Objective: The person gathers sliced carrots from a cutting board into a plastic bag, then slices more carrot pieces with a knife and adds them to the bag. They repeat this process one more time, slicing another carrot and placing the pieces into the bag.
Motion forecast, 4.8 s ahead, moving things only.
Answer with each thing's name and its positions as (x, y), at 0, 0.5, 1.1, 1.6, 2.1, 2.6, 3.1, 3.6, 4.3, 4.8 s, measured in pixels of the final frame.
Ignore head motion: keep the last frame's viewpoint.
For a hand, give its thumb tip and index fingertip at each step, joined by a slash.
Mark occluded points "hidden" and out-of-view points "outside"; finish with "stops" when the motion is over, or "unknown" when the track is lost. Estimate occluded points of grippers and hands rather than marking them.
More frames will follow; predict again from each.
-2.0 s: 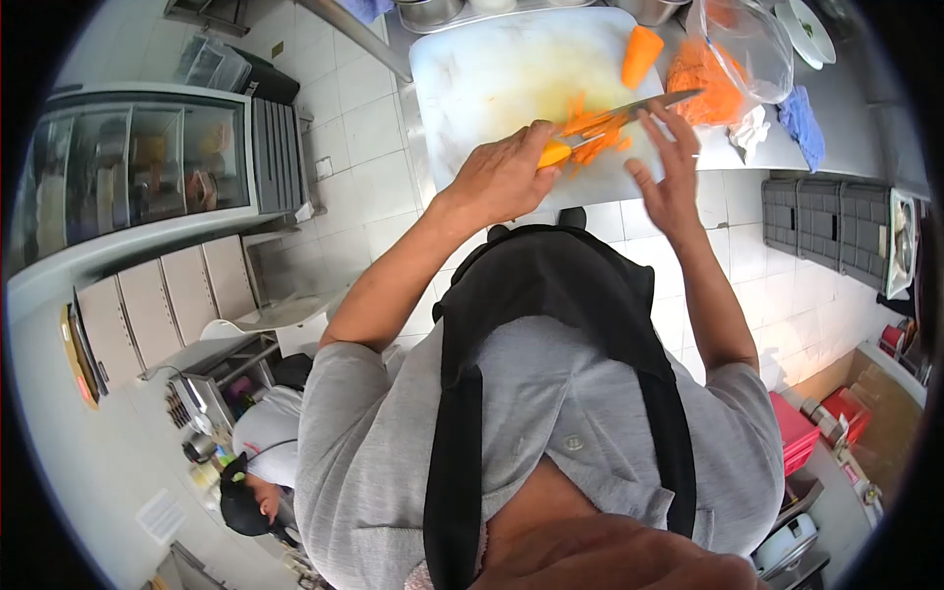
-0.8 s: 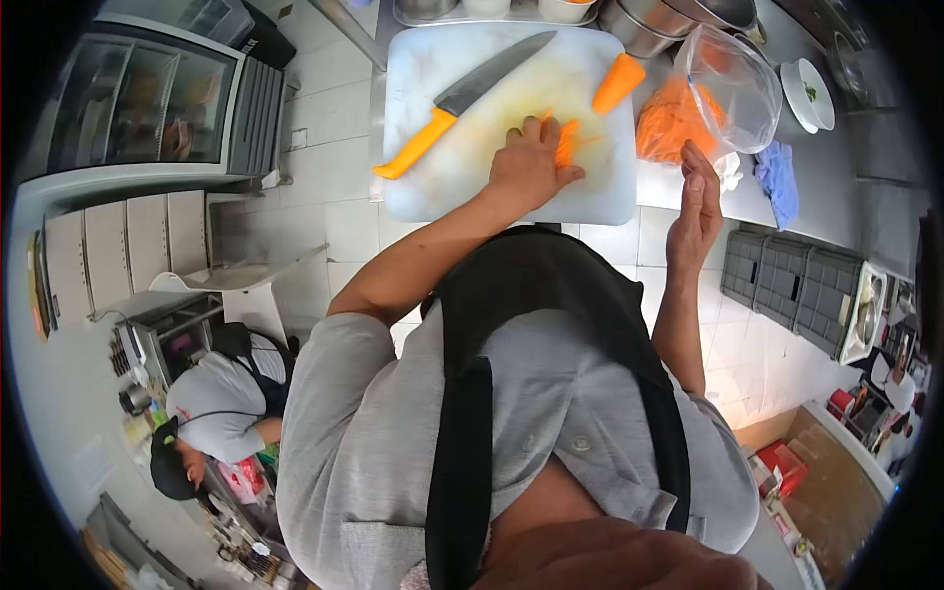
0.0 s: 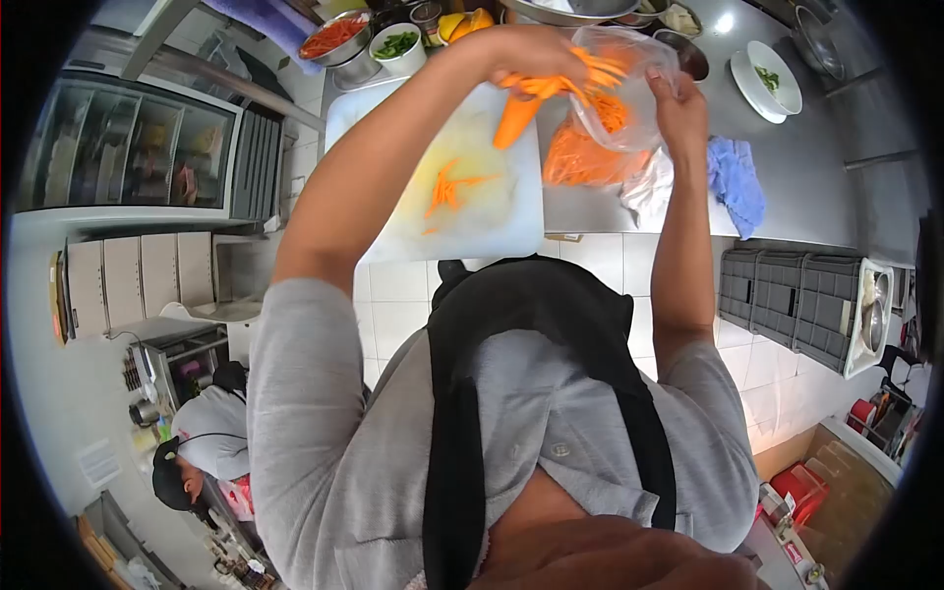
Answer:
yellow-handled chef's knife: (381, 151) (381, 151) (381, 151) (381, 151) (381, 151) (381, 151) (381, 151) (381, 151) (369, 169) (356, 197)
clear plastic bag of carrot strips: (608, 115) (631, 134) (618, 125) (618, 125) (618, 125) (627, 126) stops
peeled carrot chunk: (516, 117) (516, 117) (516, 117) (516, 117) (516, 117) (516, 117) (509, 122) (465, 169) (450, 164) (446, 163)
small bunch of carrot strips: (447, 190) (447, 190) (447, 190) (457, 253) (468, 324) hidden hidden hidden hidden hidden
left hand: (585, 88)/(580, 92) (636, 113)/(627, 105) (439, 227)/(410, 190) (483, 224)/(483, 206) (455, 310)/(465, 299) (423, 236)/(441, 229) (362, 166)/(363, 159) (283, 220)/(287, 210) (350, 195)/(353, 173) (327, 241)/(336, 201)
right hand: (650, 71)/(659, 65) (696, 106)/(683, 101) (516, 300)/(509, 298) (460, 250)/(433, 255) (477, 283)/(450, 292) (617, 100)/(626, 100) (530, 130)/(509, 100) (477, 151)/(502, 170) (457, 168)/(461, 145) (459, 162)/(458, 141)

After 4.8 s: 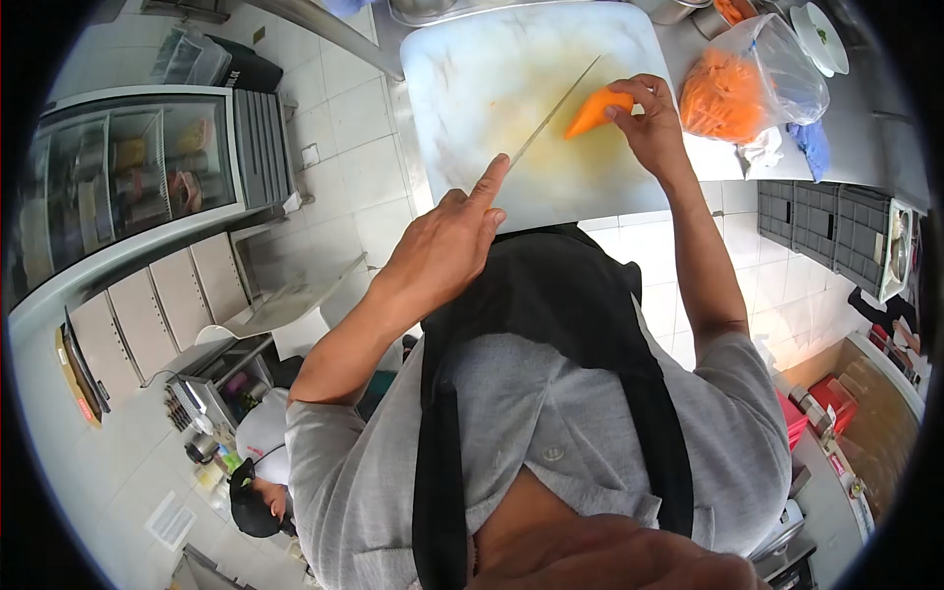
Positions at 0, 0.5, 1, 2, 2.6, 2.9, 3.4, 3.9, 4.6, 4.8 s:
yellow-handled chef's knife: (519, 156) (530, 172) (539, 154) (563, 126) (554, 138) (567, 125) (561, 132) (581, 113) (501, 117) (487, 124)
peeled carrot chunk: (599, 111) (601, 106) (597, 106) (602, 101) (606, 99) (608, 100) (611, 97) (611, 96) (628, 44) (629, 42)
left hand: (496, 219)/(495, 164) (507, 240)/(512, 182) (516, 212)/(519, 160) (545, 185)/(547, 133) (534, 201)/(536, 148) (554, 184)/(552, 135) (541, 192)/(542, 139) (565, 170)/(563, 121) (501, 151)/(484, 112) (490, 155)/(473, 120)
right hand: (610, 109)/(610, 87) (604, 103)/(603, 82) (600, 100)/(600, 80) (601, 101)/(600, 80) (600, 100)/(601, 77) (601, 101)/(601, 79) (603, 101)/(604, 78) (604, 103)/(606, 79) (616, 58)/(631, 17) (555, 135)/(544, 81)

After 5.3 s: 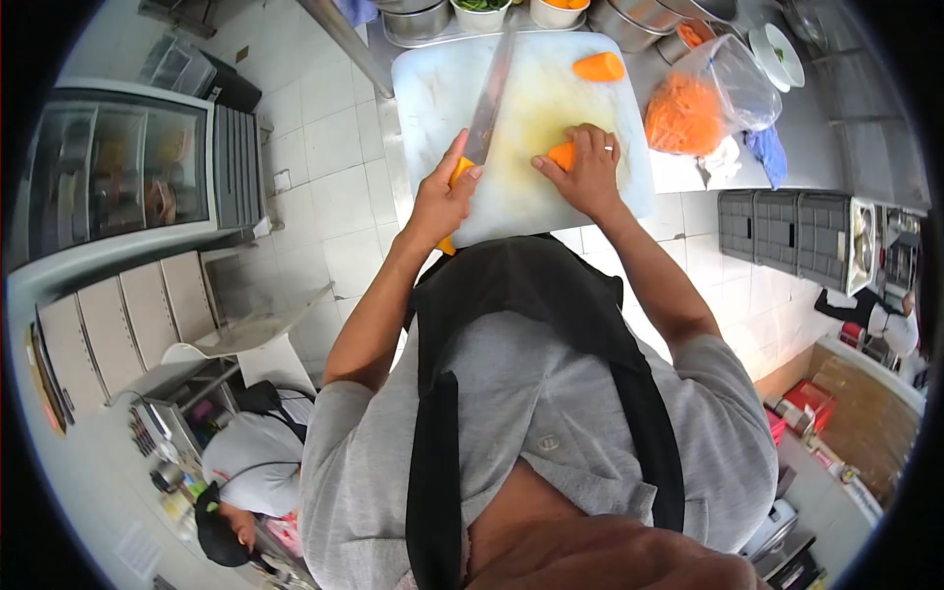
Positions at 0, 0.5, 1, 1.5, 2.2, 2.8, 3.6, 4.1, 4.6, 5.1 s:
yellow-handled chef's knife: (478, 143) (552, 155) (560, 152) (567, 146) (571, 145) (568, 156) (582, 146) (589, 149) (581, 160) (594, 156)
bunch of carrot slices and strips: (563, 155) (574, 158) (575, 160) (579, 159) (580, 153) (580, 150) (580, 144) stops
left hand: (476, 171)/(465, 135) (525, 188)/(540, 153) (533, 185)/(548, 150) (542, 182)/(555, 148) (550, 181)/(561, 144) (543, 197)/(556, 157) (560, 180)/(570, 142) (567, 180)/(577, 145) (562, 197)/(571, 159) (575, 193)/(586, 152)
right hand: (544, 158)/(567, 133) (584, 163)/(584, 144) (584, 164)/(586, 144) (586, 165)/(587, 146) (586, 165)/(593, 146) (585, 165)/(593, 146) (589, 171)/(599, 155) (589, 170)/(596, 154) (592, 168)/(599, 150) (597, 170)/(603, 155)

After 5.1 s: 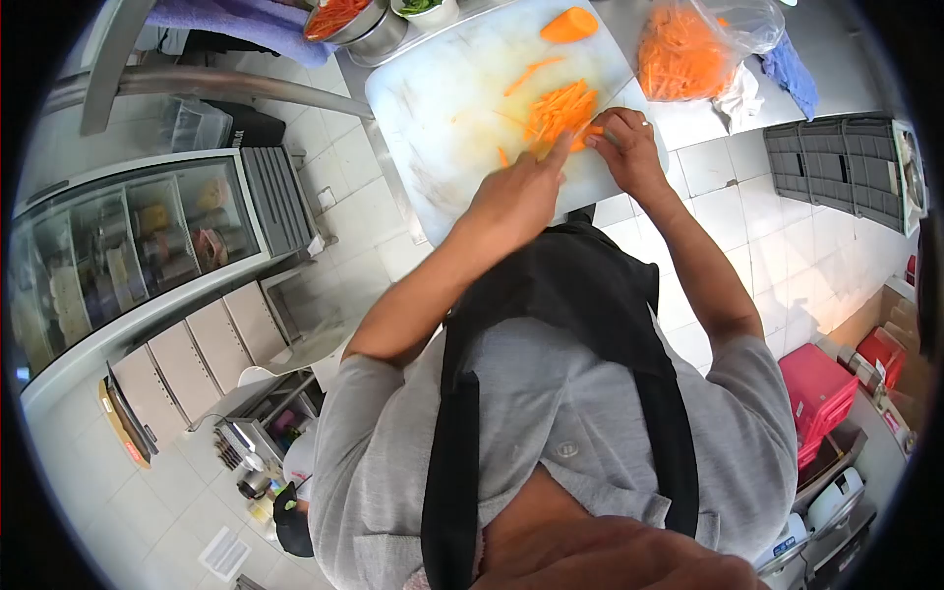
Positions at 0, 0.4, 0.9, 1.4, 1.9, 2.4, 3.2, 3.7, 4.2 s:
yellow-handled chef's knife: (574, 130) (576, 135) (578, 135) (588, 126) (592, 129) (546, 131) (395, 143) (428, 108) (428, 108)
bunch of carrot slices and strips: (565, 115) (563, 118) (561, 117) (561, 117) (561, 117) (561, 117) (544, 132) (562, 123) (567, 92)
left hand: (562, 176)/(566, 128) (558, 186)/(557, 143) (571, 176)/(571, 129) (582, 168)/(581, 125) (588, 172)/(582, 130) (526, 178)/(508, 149) (401, 184)/(379, 174) (559, 178)/(518, 116) (572, 110)/(570, 86)
right hand: (593, 141)/(595, 123) (593, 141)/(596, 124) (598, 140)/(600, 126) (601, 140)/(602, 130) (607, 138)/(603, 133) (565, 192)/(555, 116) (530, 120)/(531, 100) (595, 140)/(595, 117) (770, 74)/(754, 60)

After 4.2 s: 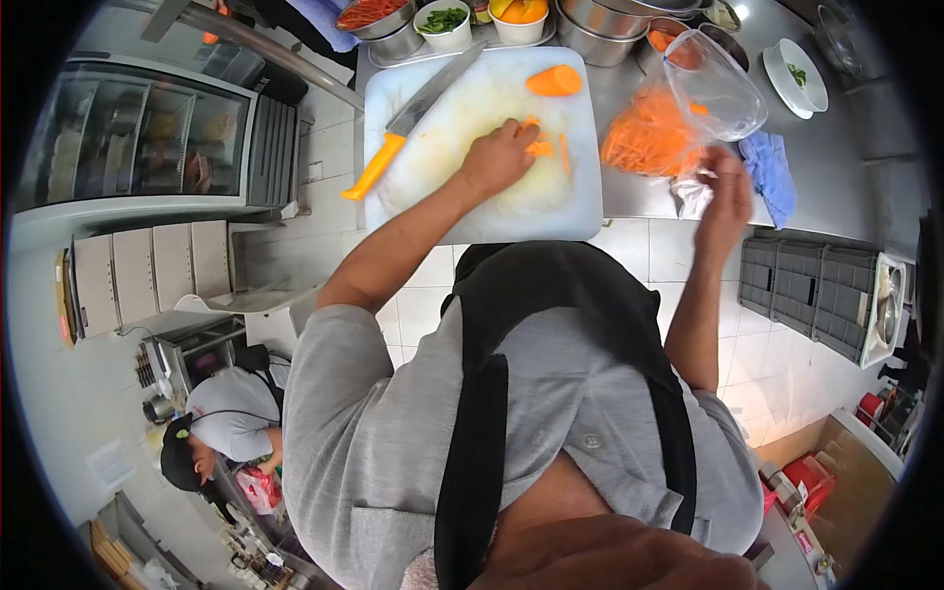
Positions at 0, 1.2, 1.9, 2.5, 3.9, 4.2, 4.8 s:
clear plastic bag of carrot strips: (680, 112) (698, 153) (647, 144) (647, 144) (647, 144) (647, 144) (660, 144)
bunch of carrot slices and strips: (531, 139) (687, 149) hidden hidden hidden hidden hidden
small bunch of carrot strips: hidden (543, 116) (517, 145) (528, 154) (492, 266) (555, 280) (662, 129)
left hand: (528, 156)/(534, 134) (712, 122)/(699, 112) (523, 189)/(491, 137) (542, 198)/(546, 190) (501, 245)/(502, 240) (613, 142)/(591, 117) (623, 113)/(620, 118)
right hand: (723, 160)/(715, 146) (753, 135)/(740, 125) (567, 242)/(573, 217) (515, 239)/(491, 240) (501, 240)/(476, 247) (569, 248)/(541, 243) (689, 93)/(672, 87)

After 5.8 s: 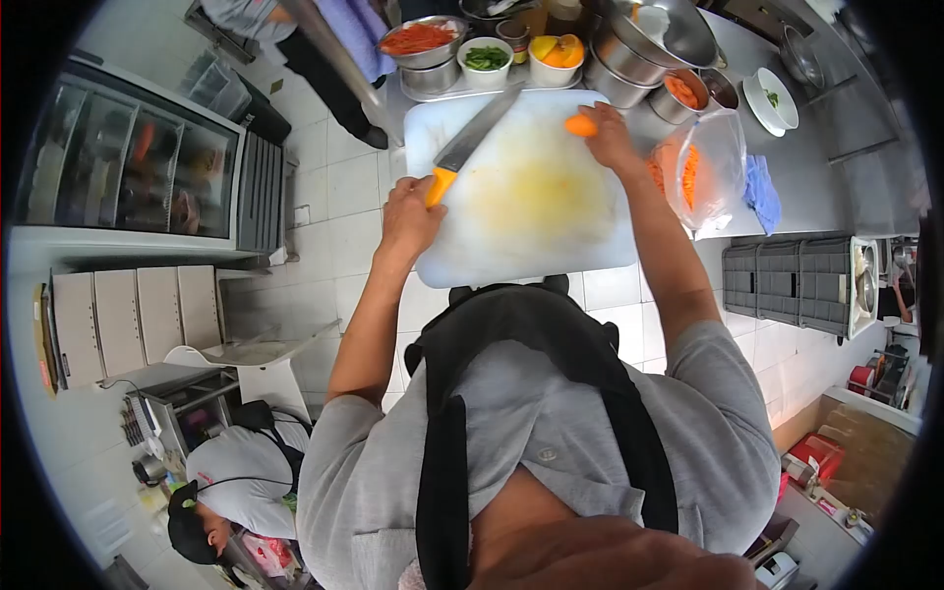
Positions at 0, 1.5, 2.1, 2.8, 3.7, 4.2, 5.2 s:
yellow-handled chef's knife: (454, 155) (532, 188) (508, 206) (500, 225) (522, 211) (512, 218) (528, 211)
peeled carrot chunk: (583, 125) (556, 181) (565, 197) stops
left hand: (440, 207)/(430, 177) (521, 215)/(514, 194) (490, 230)/(487, 208) (473, 262)/(486, 223) (497, 244)/(506, 208) (481, 253)/(492, 214) (504, 245)/(509, 212)
right hand: (589, 131)/(580, 106) (558, 200)/(564, 170) (570, 200)/(572, 187) stops

